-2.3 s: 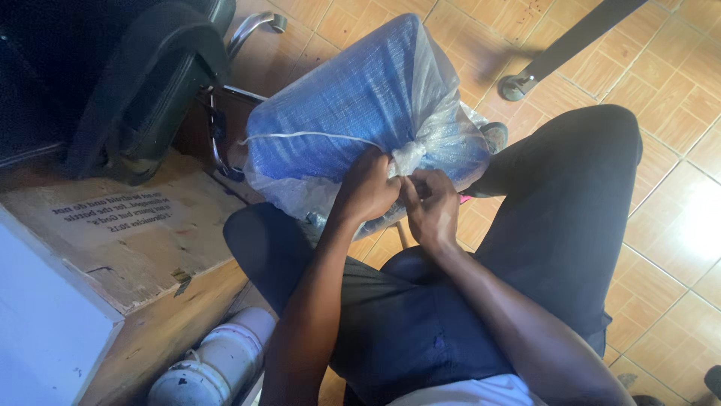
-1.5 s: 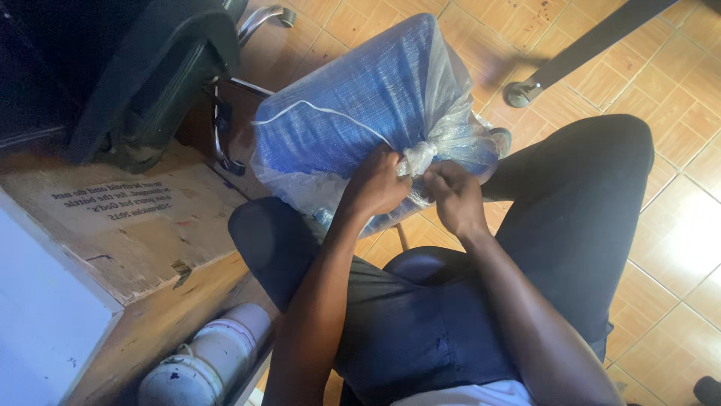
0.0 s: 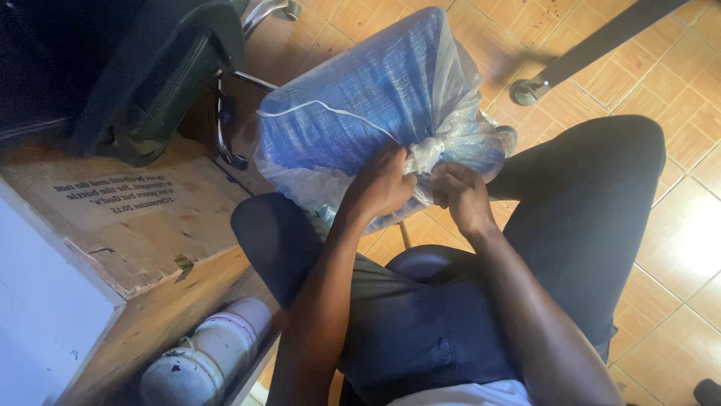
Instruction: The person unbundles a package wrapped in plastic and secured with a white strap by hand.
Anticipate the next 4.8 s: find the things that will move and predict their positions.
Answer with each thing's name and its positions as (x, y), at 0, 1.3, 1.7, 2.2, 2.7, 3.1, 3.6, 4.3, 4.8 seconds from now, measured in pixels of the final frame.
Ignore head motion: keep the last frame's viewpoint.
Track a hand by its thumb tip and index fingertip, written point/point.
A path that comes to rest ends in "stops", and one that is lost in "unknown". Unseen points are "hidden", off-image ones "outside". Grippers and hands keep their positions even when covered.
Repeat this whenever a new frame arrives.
blue package wrapped in translucent plastic: (379, 115) (380, 116) (377, 120) (366, 130) (364, 139) (361, 146) (364, 132) (356, 134) (345, 135)
white plastic strap: (332, 109) (338, 104) (335, 115) (447, 198) (538, 243) (530, 177) (521, 104) (402, 119) (415, 82)
left hand: (415, 179)/(409, 163) (404, 178)/(403, 149) (395, 179)/(397, 156) (400, 173)/(392, 152) (398, 169)/(397, 163) (395, 161)/(400, 156) (403, 153)/(394, 128) (400, 170)/(394, 166) (379, 154)/(374, 148)
right hand: (433, 177)/(428, 183) (445, 184)/(438, 191) (450, 182)/(451, 175) (475, 232)/(477, 237) (642, 298)/(645, 291) (538, 183)/(550, 166) (431, 158)/(438, 159) (359, 169)/(348, 161) (345, 121)/(349, 115)

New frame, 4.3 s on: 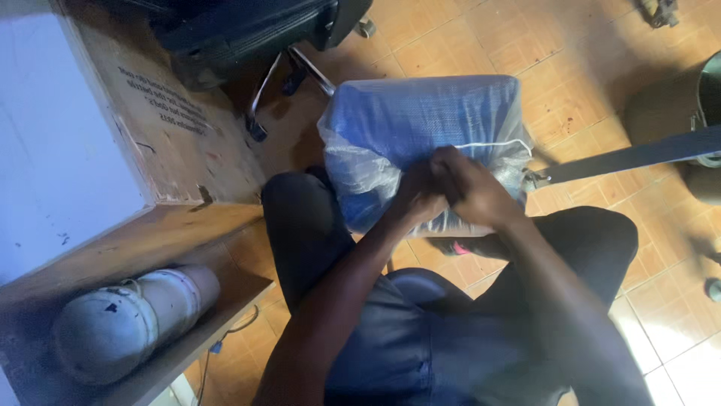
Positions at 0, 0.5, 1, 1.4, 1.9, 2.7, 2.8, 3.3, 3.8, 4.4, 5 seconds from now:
blue package wrapped in translucent plastic: (422, 147) (420, 142) (426, 144) (425, 147) (427, 159) (423, 159) (422, 158) (431, 153) (435, 160) (429, 165) (426, 167)
white plastic strap: (496, 144) (498, 124) (510, 119) (517, 130) (526, 155) (516, 158) (513, 157) (508, 159) (491, 172) (420, 160) (389, 164)
left hand: (448, 191)/(442, 186) (444, 170)/(439, 163) (446, 191)/(426, 160) (432, 187)/(423, 176) (433, 214)/(426, 185) (431, 218)/(423, 215) (437, 219)/(426, 211) (441, 206)/(432, 212) (435, 203)/(427, 210) (428, 211)/(423, 208) (428, 211)/(433, 209)
right hand: (437, 172)/(429, 161) (424, 131)/(427, 128) (441, 123)/(435, 125) (455, 119)/(446, 127) (463, 156)/(458, 157) (441, 159)/(436, 164) (442, 159)/(435, 166) (423, 174)/(420, 181) (386, 156)/(379, 154) (350, 106)/(347, 94) (327, 122)/(322, 122)

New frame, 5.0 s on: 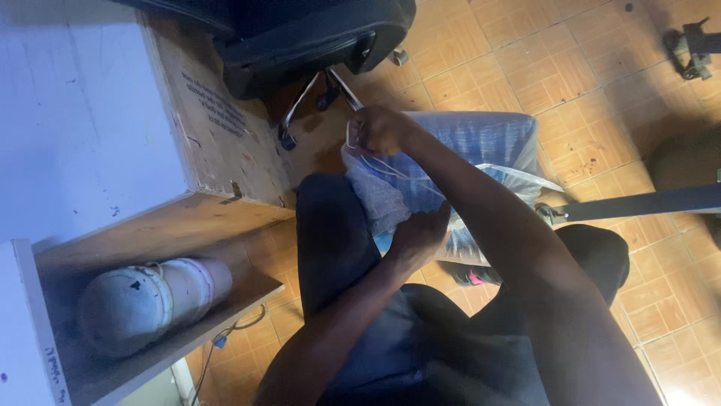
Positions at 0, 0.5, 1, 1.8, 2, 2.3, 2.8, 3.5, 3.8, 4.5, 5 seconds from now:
blue package wrapped in translucent plastic: (442, 183) (442, 185) (441, 183) (444, 184) (444, 183) (444, 182) (441, 184) (439, 182) (442, 182) (448, 181) (467, 181)
white plastic strap: (408, 178) (419, 187) (420, 186) (428, 194) (431, 193) (432, 190) (429, 193) (429, 192) (423, 195) (449, 194) (457, 190)
right hand: (355, 134)/(351, 133) (367, 148)/(363, 143) (370, 149)/(364, 139) (380, 149)/(373, 144) (373, 144)/(368, 141) (372, 130)/(367, 124) (369, 123)/(367, 122) (377, 134)/(363, 120) (376, 147)/(370, 141) (471, 251)/(464, 245) (455, 245)/(457, 235)

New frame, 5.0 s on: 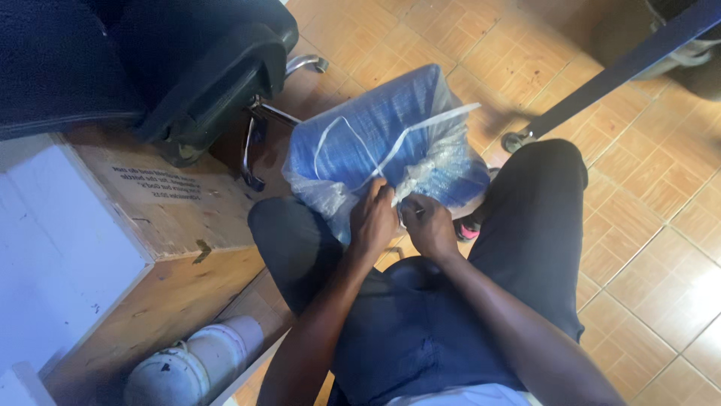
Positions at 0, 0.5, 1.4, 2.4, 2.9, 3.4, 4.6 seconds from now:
right hand: (404, 210)/(403, 201) (406, 205)/(405, 199) (409, 197)/(414, 203) (409, 197)/(416, 201) (411, 196)/(414, 200) (396, 181)/(398, 180) (386, 179)/(388, 184)

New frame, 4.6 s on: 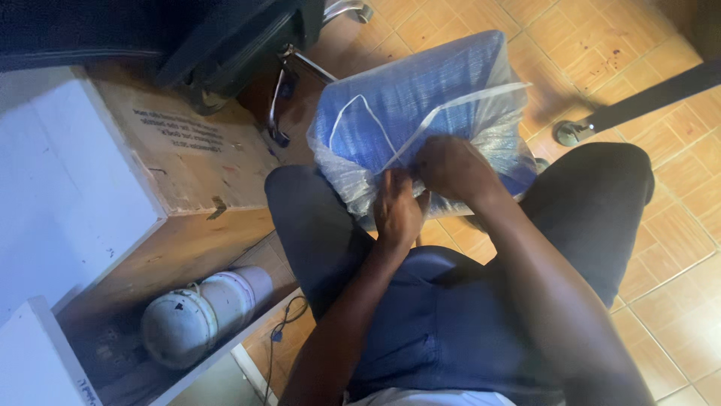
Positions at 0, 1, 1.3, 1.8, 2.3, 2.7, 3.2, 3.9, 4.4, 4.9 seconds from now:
white plastic strap: (408, 142) (419, 142) (415, 144) (414, 142) (414, 143) (416, 141) (420, 141) (418, 141) (423, 136) (433, 126)
left hand: (427, 192)/(410, 176) (419, 200)/(413, 192) (416, 197)/(411, 191) (418, 194)/(414, 188) (414, 196)/(411, 190) (414, 197)/(413, 189) (415, 197)/(415, 188) (416, 198)/(417, 188) (415, 199)/(416, 188) (405, 196)/(408, 172)
right hand: (418, 165)/(419, 170) (429, 204)/(428, 200) (427, 199)/(429, 194) (432, 192)/(431, 197) (426, 192)/(427, 193) (432, 190)/(431, 195) (437, 191)/(432, 196) (444, 200)/(441, 203) (431, 198)/(430, 196) (474, 232)/(457, 239)

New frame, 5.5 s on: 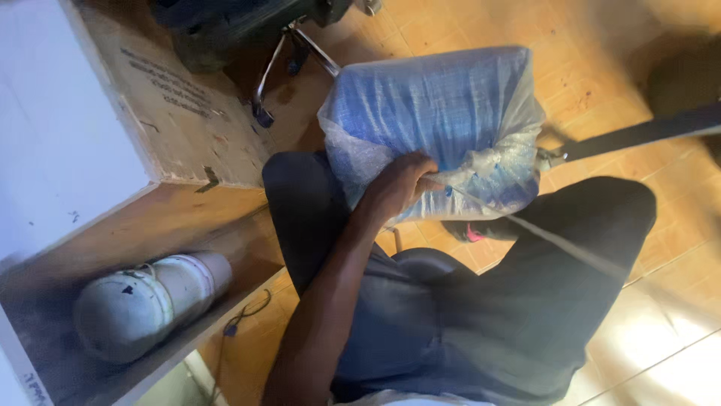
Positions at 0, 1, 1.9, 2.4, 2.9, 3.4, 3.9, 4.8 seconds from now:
blue package wrapped in translucent plastic: (433, 133) (426, 134) (438, 136) (446, 146) (448, 157) (444, 153) (439, 153) (439, 157)
white plastic strap: (563, 245) (379, 131) (413, 113) (410, 134) (409, 139) (402, 139) (398, 139) (384, 147)
left hand: (439, 188)/(435, 178) (422, 168)/(419, 150) (430, 210)/(420, 166) (435, 198)/(420, 191) (447, 202)/(428, 180) (433, 214)/(422, 201) (430, 211)/(418, 209) (432, 212)/(416, 195)
right hand: (578, 276)/(592, 280) (430, 219)/(419, 179) (444, 156)/(447, 148) (452, 179)/(455, 176) (463, 183)/(457, 163) (454, 180)/(450, 167) (442, 175)/(438, 165) (423, 188)/(410, 180)

